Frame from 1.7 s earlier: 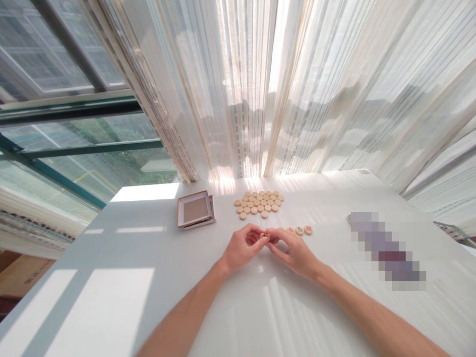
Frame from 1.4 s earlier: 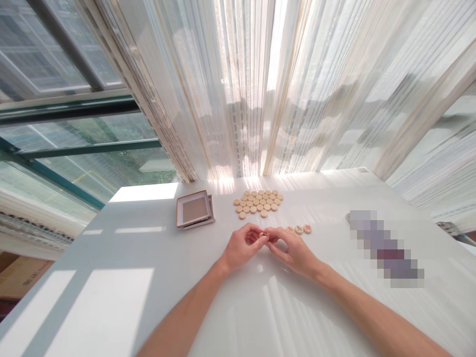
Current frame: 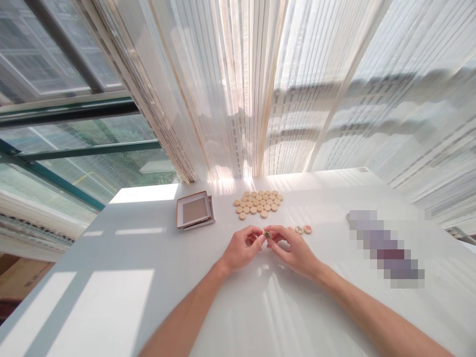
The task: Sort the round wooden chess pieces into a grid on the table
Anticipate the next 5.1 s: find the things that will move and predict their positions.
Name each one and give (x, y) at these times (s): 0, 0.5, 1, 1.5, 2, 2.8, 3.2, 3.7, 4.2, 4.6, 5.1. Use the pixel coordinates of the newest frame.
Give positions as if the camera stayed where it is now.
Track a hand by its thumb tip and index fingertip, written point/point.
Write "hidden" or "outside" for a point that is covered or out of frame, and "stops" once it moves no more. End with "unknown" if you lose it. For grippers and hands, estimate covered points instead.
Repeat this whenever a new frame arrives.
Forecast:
round wooden chess piece with dark character: (267, 235) (267, 235) (268, 238) (268, 239) (268, 239) (268, 238) (269, 239) (275, 225) (284, 215) (312, 224) (312, 240)
left hand: (266, 238)/(267, 238) (266, 239)/(266, 240) (266, 240)/(266, 240) (266, 239)/(267, 241) (266, 239)/(267, 242) (266, 237)/(267, 240) (269, 239)/(267, 241) (262, 232)/(264, 240) stops
right hand: (271, 242)/(265, 232) (271, 239)/(265, 235) (273, 238)/(265, 236) (270, 241)/(267, 239) (273, 239)/(265, 237) (269, 245)/(265, 238) (270, 245)/(264, 238) (276, 232)/(272, 223) (287, 216)/(283, 212) (316, 225)/(312, 219) (314, 237)/(314, 239)

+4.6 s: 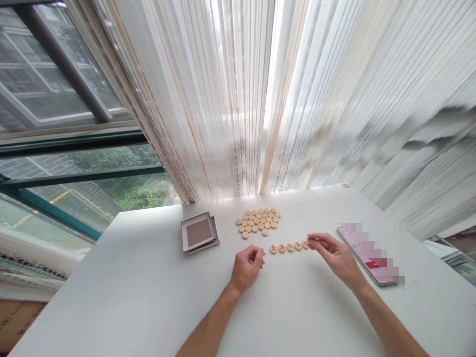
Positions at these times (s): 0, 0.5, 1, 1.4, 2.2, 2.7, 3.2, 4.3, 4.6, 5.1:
round wooden chess piece with dark character: (309, 242) (310, 256) stops
round wooden chess piece with dark character: (245, 235) (245, 235) (245, 235) (245, 235) (245, 235) (245, 235) (247, 238) (255, 246) (265, 255) (268, 257)
left hand: (263, 250)/(265, 257) (263, 251)/(265, 257) (264, 252)/(266, 257) (264, 251)/(266, 257) (248, 246)/(248, 234) (249, 246)/(250, 239) (250, 245)/(250, 235) (257, 250)/(255, 244) (267, 258)/(265, 252) (268, 257)/(267, 256)
right hand: (313, 242)/(309, 236) (313, 254)/(312, 254) (312, 251)/(313, 253) (310, 257)/(311, 253) (291, 266)/(285, 262) (271, 257)/(264, 255) (272, 264)/(265, 264) (271, 264)/(264, 260) (272, 262)/(265, 256) (271, 262)/(267, 256)

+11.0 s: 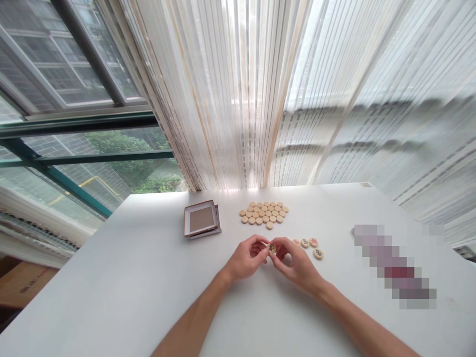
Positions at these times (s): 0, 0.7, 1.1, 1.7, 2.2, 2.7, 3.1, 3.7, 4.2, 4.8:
round wooden chess piece with dark character: (272, 248) (272, 247) (272, 246) (272, 247) (272, 249) (271, 248) (270, 247) (279, 245) (310, 262) (324, 265)
right hand: (273, 256)/(271, 247) (274, 254)/(271, 246) (276, 252)/(272, 246) (274, 252)/(272, 247) (274, 250)/(275, 252) (273, 252)/(270, 246) (275, 250)/(269, 248) (277, 248)/(272, 241) (315, 271)/(307, 260) (328, 269)/(327, 265)

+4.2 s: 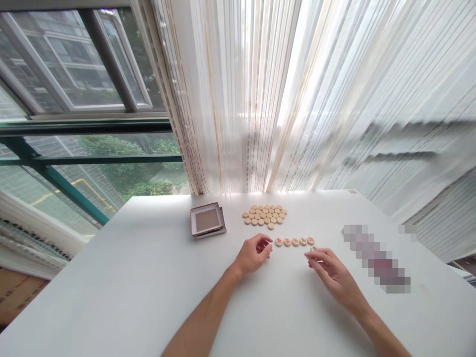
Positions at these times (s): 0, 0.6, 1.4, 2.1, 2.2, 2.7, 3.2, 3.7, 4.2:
round wooden chess piece with dark character: (309, 256) (321, 259) stops
round wooden chess piece: (284, 211) (284, 211) (284, 211) (284, 211) (284, 211) (288, 211) (278, 235) (271, 243) (272, 248)
left hand: (273, 246)/(273, 244) (273, 246)/(274, 244) (273, 246)/(274, 244) (251, 234)/(255, 227) (252, 235)/(255, 228) (251, 234)/(255, 232) (271, 246)/(272, 236) (273, 247)/(275, 242) (273, 244)/(272, 245)
right hand: (314, 262)/(306, 254) (325, 261)/(323, 259) (323, 257)/(324, 257) (288, 222)/(284, 217) (287, 218)/(283, 213) (288, 213)/(286, 213) (282, 238)/(279, 235) (278, 242)/(276, 243) (273, 252)/(272, 246)

